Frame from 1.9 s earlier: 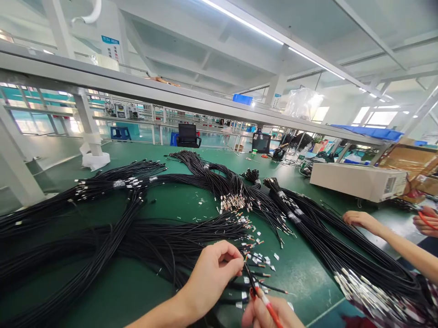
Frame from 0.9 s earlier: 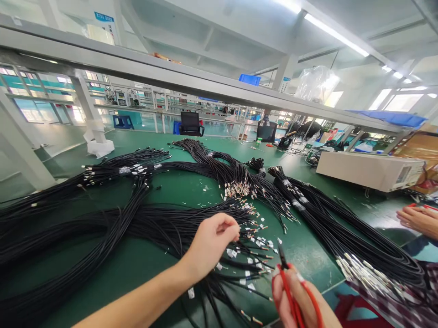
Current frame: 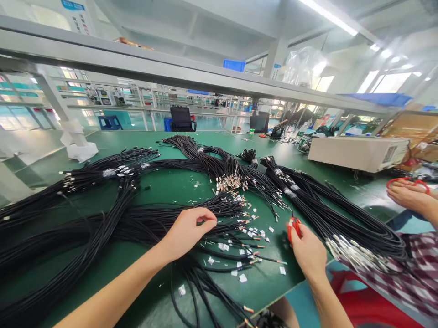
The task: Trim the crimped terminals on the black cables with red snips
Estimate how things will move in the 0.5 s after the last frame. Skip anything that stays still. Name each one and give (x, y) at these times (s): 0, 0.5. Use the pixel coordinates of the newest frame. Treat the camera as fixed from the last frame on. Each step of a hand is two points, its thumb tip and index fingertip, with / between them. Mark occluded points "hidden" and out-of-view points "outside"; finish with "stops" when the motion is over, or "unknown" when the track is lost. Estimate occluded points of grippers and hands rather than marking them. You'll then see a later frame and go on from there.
left hand: (216, 221)/(217, 225) (196, 241)/(205, 218)

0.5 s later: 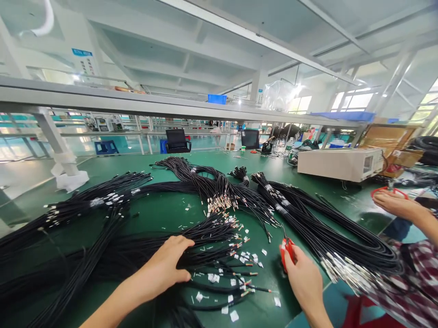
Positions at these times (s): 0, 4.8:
bundle of black cables: (140, 253) outside
left hand: (185, 274)/(196, 246) outside

